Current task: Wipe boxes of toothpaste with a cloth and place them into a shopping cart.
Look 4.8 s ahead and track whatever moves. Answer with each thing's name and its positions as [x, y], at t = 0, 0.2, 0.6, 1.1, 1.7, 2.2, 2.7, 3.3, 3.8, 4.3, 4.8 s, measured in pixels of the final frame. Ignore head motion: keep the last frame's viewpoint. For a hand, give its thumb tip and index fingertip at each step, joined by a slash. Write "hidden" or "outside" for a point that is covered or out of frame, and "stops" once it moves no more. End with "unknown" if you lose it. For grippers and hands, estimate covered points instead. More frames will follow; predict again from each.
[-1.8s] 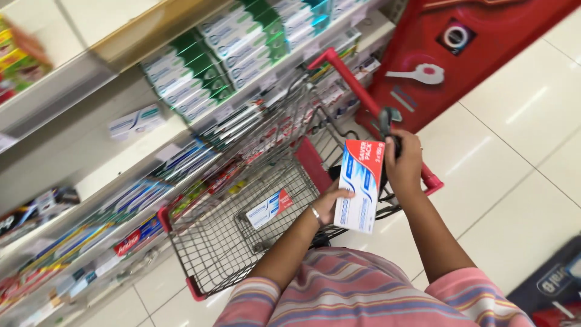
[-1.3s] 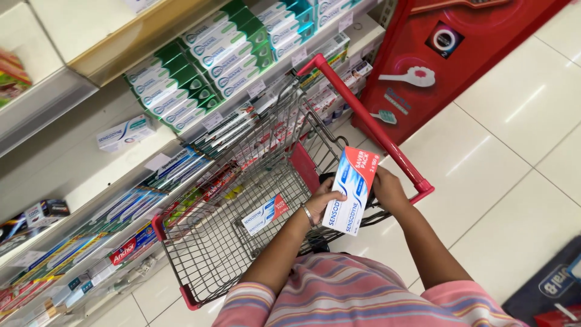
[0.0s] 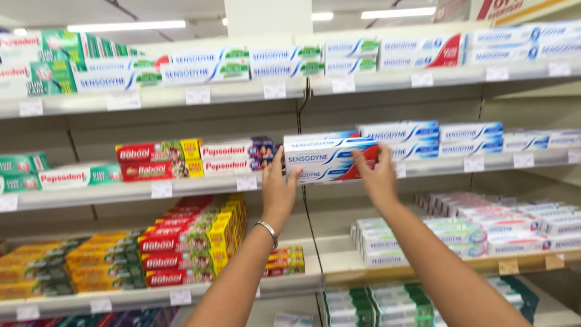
Sensodyne saver pack toothpaste box: [330, 159] [319, 161] [317, 155] [315, 153] [315, 149] [311, 142] hidden hidden hidden hidden hidden
left hand: [301, 168]/[281, 145] [289, 167]/[272, 149] [291, 161]/[281, 139] [291, 164]/[282, 140] [290, 165]/[282, 138] [308, 216]/[302, 192] outside outside outside outside outside
right hand: [354, 154]/[371, 145] [338, 167]/[364, 142] [339, 164]/[344, 140] [340, 166]/[328, 143] [344, 163]/[329, 139] [337, 208]/[317, 191] outside outside outside outside outside

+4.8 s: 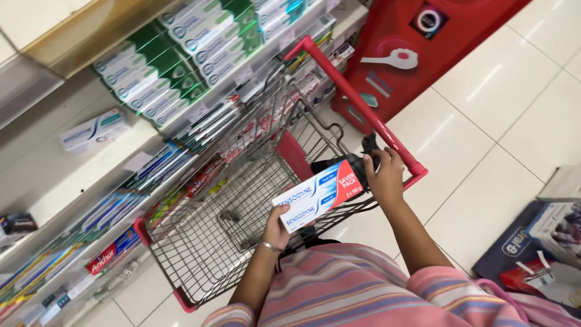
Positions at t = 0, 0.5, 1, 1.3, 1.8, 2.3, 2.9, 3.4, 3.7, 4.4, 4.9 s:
Sensodyne saver pack toothpaste box: [318, 195] [294, 207] [255, 221] [253, 211] [251, 208] [247, 216] [236, 221] [246, 221] [252, 223] [239, 224] [242, 225]
dark plaid cloth: [365, 163] [321, 181] [278, 204] [265, 216] [260, 236] [272, 240] [237, 263] [260, 212] [257, 236] [228, 204] [264, 224]
left hand: [285, 206]/[294, 185] [264, 214]/[272, 195] [241, 245]/[236, 217] [234, 244]/[242, 217] [231, 245]/[243, 217] [233, 231]/[253, 221] [233, 237]/[238, 214] [226, 233]/[250, 214] [219, 236]/[259, 209] [233, 232]/[246, 212] [228, 223]/[244, 210]
right hand: [366, 157]/[375, 150] [324, 178]/[318, 160] [271, 178]/[267, 157] [260, 223]/[254, 214] [267, 224]/[262, 216] [261, 225]/[246, 220] [252, 260]/[237, 256] [250, 262]/[237, 259] [228, 213]/[215, 206] [246, 207]/[233, 197] [242, 193]/[232, 182]

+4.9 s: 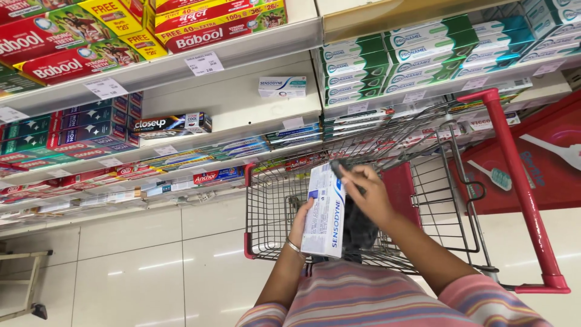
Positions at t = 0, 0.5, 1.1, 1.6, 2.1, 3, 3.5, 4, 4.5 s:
Sensodyne saver pack toothpaste box: [325, 209] [329, 206] [323, 209] [325, 205] [325, 208] [307, 195] [316, 201] [314, 198] [315, 211]
dark plaid cloth: [358, 218] [351, 218] [354, 209] [359, 223] [355, 228] [323, 218] [364, 211] [337, 217] [351, 214]
left hand: [313, 200]/[330, 199] [320, 199]/[334, 203] [307, 198]/[330, 197] [304, 200]/[321, 196] [309, 200]/[329, 201] [283, 190]/[313, 187] [299, 194]/[323, 192] [291, 192]/[317, 188] [305, 207]/[329, 198]
right hand: [345, 183]/[343, 170] [338, 185]/[337, 170] [341, 176]/[338, 161] [346, 183]/[344, 169] [344, 195]/[342, 184] [325, 229]/[318, 215] [328, 227]/[322, 215] [340, 223]/[332, 208] [341, 188]/[339, 176]

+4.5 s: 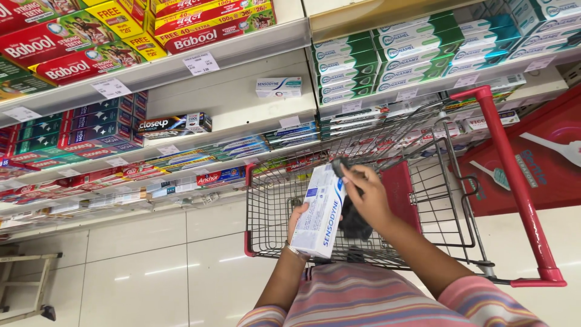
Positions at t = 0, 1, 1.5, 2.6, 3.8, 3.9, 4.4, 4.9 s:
Sensodyne saver pack toothpaste box: [319, 211] [315, 206] [309, 201] [343, 221] [423, 242] [418, 235] [374, 143] outside
dark plaid cloth: [354, 213] [328, 228] [361, 216] [384, 213] [460, 259] [443, 246] stops
left hand: [308, 206]/[332, 197] [286, 189]/[319, 183] [292, 191]/[311, 182] [331, 222]/[347, 206] [412, 242]/[427, 232] [406, 235]/[416, 224] [361, 157]/[362, 135] outside
right hand: [344, 187]/[342, 176] [324, 224]/[314, 210] [330, 249]/[316, 239] [385, 188]/[384, 175] [468, 241]/[465, 230] [483, 230]/[480, 216] [413, 140]/[419, 120] unknown

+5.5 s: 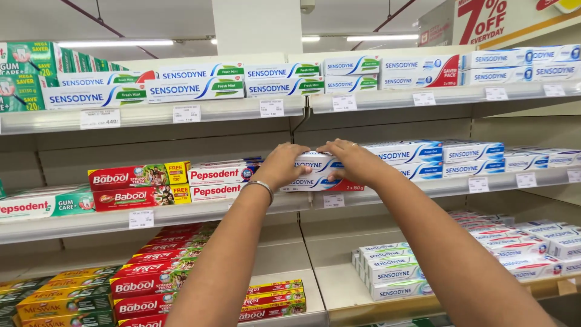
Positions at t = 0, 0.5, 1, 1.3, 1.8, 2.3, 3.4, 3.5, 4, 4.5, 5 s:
Sensodyne saver pack toothpaste box: [318, 170] [313, 170] [312, 169] [323, 161] hidden hidden hidden hidden hidden hidden [328, 176]
left hand: [310, 170]/[308, 151] [307, 169]/[302, 150] [308, 174]/[302, 150] [317, 201]/[313, 165] outside outside outside outside outside outside/[245, 310] [275, 326]/[241, 300]
right hand: [331, 178]/[320, 149] [325, 174]/[314, 148] [326, 177]/[317, 148] [326, 197]/[320, 166] outside outside outside outside outside outside/[310, 316] [316, 307]/[323, 286]

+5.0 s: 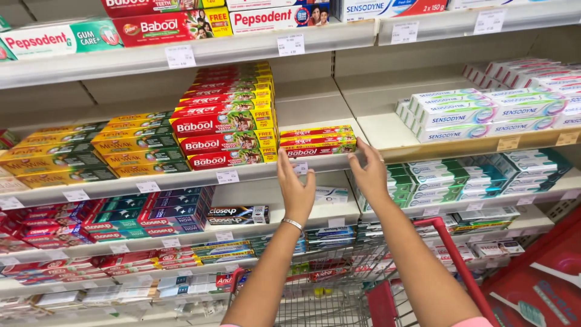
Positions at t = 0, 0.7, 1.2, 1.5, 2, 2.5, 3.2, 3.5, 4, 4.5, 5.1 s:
small red and yellow Babool toothpaste box: [318, 150] [325, 154] [340, 259] outside outside [338, 321] stops
small red and yellow Babool toothpaste box: [316, 136] [316, 136] [316, 136] [316, 136] [316, 136] [316, 136] [316, 136] [334, 146] [352, 295] outside outside
left hand: [311, 169]/[278, 147] [319, 160]/[323, 140] [315, 261]/[303, 257] outside outside/[321, 326] outside [316, 150]/[320, 132] [322, 160]/[319, 141] [339, 301]/[323, 295] outside outside
right hand: [350, 156]/[358, 139] [352, 159]/[360, 136] [371, 260]/[373, 245] outside outside outside/[345, 324] [354, 143]/[363, 121] [351, 158]/[356, 139] [377, 291]/[381, 281] outside outside

